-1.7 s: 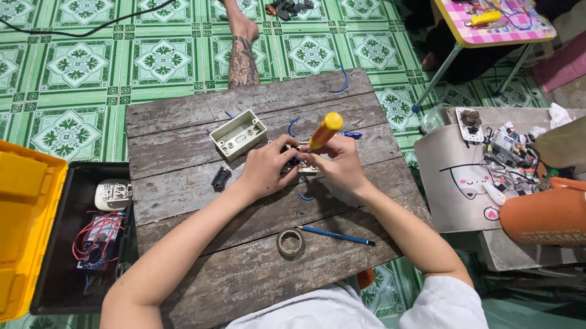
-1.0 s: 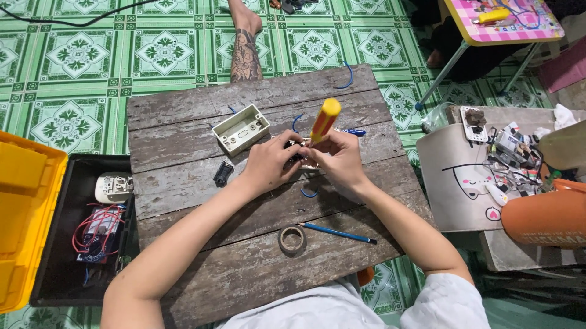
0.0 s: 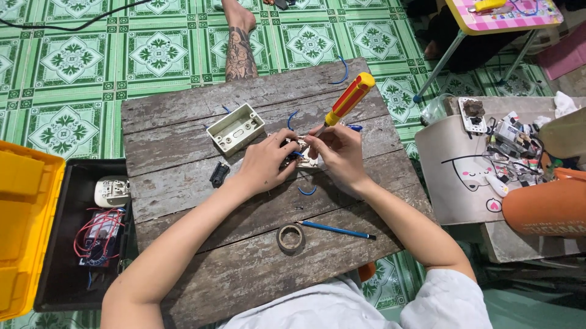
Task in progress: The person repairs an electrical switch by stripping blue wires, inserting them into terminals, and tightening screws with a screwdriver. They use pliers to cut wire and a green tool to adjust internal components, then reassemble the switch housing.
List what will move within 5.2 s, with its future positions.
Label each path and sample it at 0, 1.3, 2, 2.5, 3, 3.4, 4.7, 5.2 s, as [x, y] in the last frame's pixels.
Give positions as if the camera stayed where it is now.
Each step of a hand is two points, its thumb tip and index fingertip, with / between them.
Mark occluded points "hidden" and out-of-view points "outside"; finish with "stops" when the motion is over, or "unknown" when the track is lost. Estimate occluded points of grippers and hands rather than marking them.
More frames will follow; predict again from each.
yellow and red screwdriver: [342, 106] [350, 105] [345, 116] [344, 121] [337, 121] [327, 112] [325, 113] [314, 127]
right hand: [307, 137]/[309, 132] [311, 136]/[314, 129] [307, 141]/[308, 134] [308, 143]/[308, 135] [304, 144]/[306, 134] [302, 144]/[303, 135] [301, 145]/[300, 139] [300, 149]/[302, 144]

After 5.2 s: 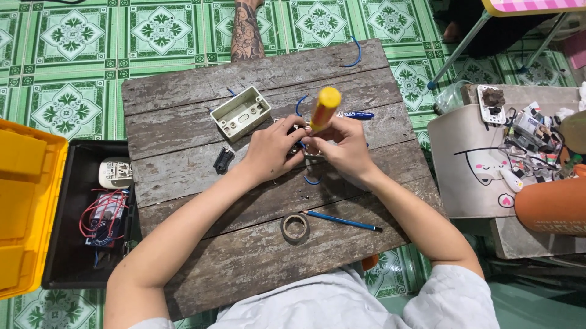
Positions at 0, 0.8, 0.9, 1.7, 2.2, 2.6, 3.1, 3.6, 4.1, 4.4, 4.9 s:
yellow and red screwdriver: [322, 113] [305, 107] [324, 92] [359, 95] [349, 95] [334, 94] [331, 101] [322, 106] [325, 112] [321, 113] [338, 98]
right hand: [307, 136]/[309, 132] [306, 134]/[307, 125] [310, 128]/[310, 123] [322, 127]/[322, 122] [314, 127]/[318, 124] [311, 130]/[307, 125] [309, 136]/[309, 130] [304, 137]/[306, 132] [302, 142]/[306, 131] [305, 138]/[306, 132] [308, 137]/[311, 128]

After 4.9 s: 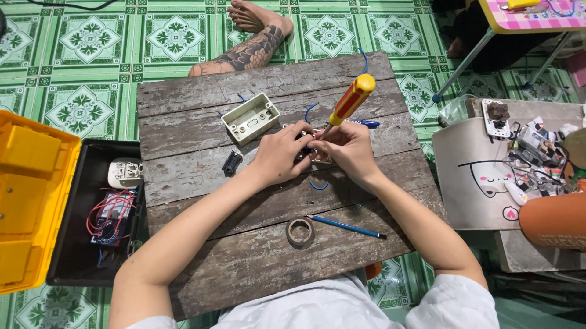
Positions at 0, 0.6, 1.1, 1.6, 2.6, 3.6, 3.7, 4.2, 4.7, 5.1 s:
yellow and red screwdriver: [346, 106] [354, 109] [354, 103] [338, 106] [337, 110] [330, 119] [330, 120] [336, 123] [335, 121] [341, 120]
right hand: [315, 142]/[318, 135] [326, 118]/[360, 54] [331, 105]/[342, 64] [322, 108]/[333, 68] [324, 112]/[334, 78] [338, 109]/[323, 86] [332, 115]/[327, 96] [338, 121]/[338, 93] [345, 120]/[336, 89] [339, 119]/[337, 95]

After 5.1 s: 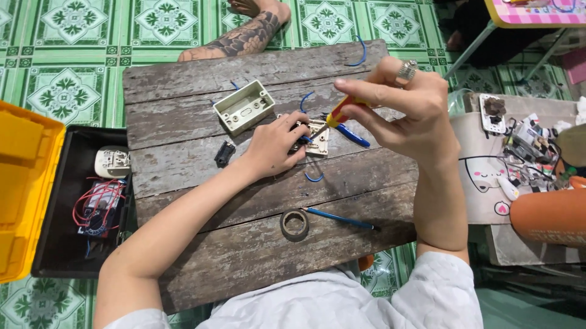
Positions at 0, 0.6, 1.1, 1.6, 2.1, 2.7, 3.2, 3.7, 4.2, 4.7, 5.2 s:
right hand: [340, 110]/[339, 84] [355, 102]/[341, 70] [351, 117]/[335, 86] [343, 115]/[334, 88] [343, 115]/[338, 83] [340, 114]/[335, 79] [338, 116]/[333, 76] [333, 119]/[324, 85] [335, 111]/[329, 75] [343, 103]/[335, 79] [345, 107]/[332, 81]

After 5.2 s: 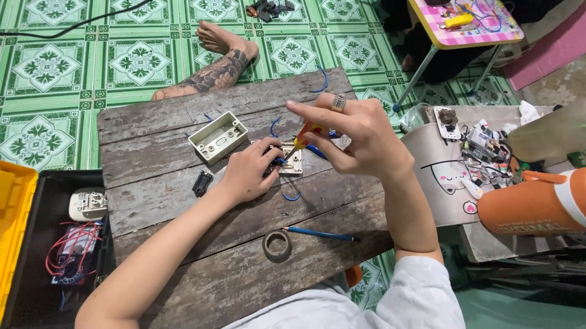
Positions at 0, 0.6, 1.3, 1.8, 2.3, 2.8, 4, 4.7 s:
yellow and red screwdriver: [306, 135] [304, 139] [302, 135] [300, 137] [296, 138] [296, 143] [313, 122] [317, 133]
right hand: [303, 131]/[287, 110] [299, 137]/[285, 119] [301, 137]/[285, 112] [301, 136]/[280, 114] [300, 133]/[272, 117] [294, 146]/[277, 132] [297, 140]/[293, 110] [292, 156]/[292, 147]

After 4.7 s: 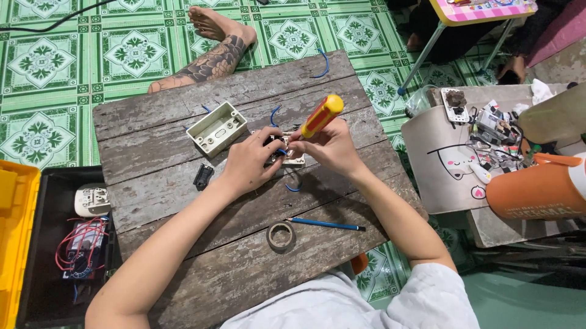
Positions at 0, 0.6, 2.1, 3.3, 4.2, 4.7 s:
yellow and red screwdriver: [317, 121] [312, 115] [307, 112] [318, 110] [320, 100] [308, 102]
right hand: [292, 146]/[292, 136] [287, 145]/[286, 134] [289, 142]/[292, 136] [287, 145]/[291, 135] [290, 140]/[293, 131] [292, 111]/[312, 64]

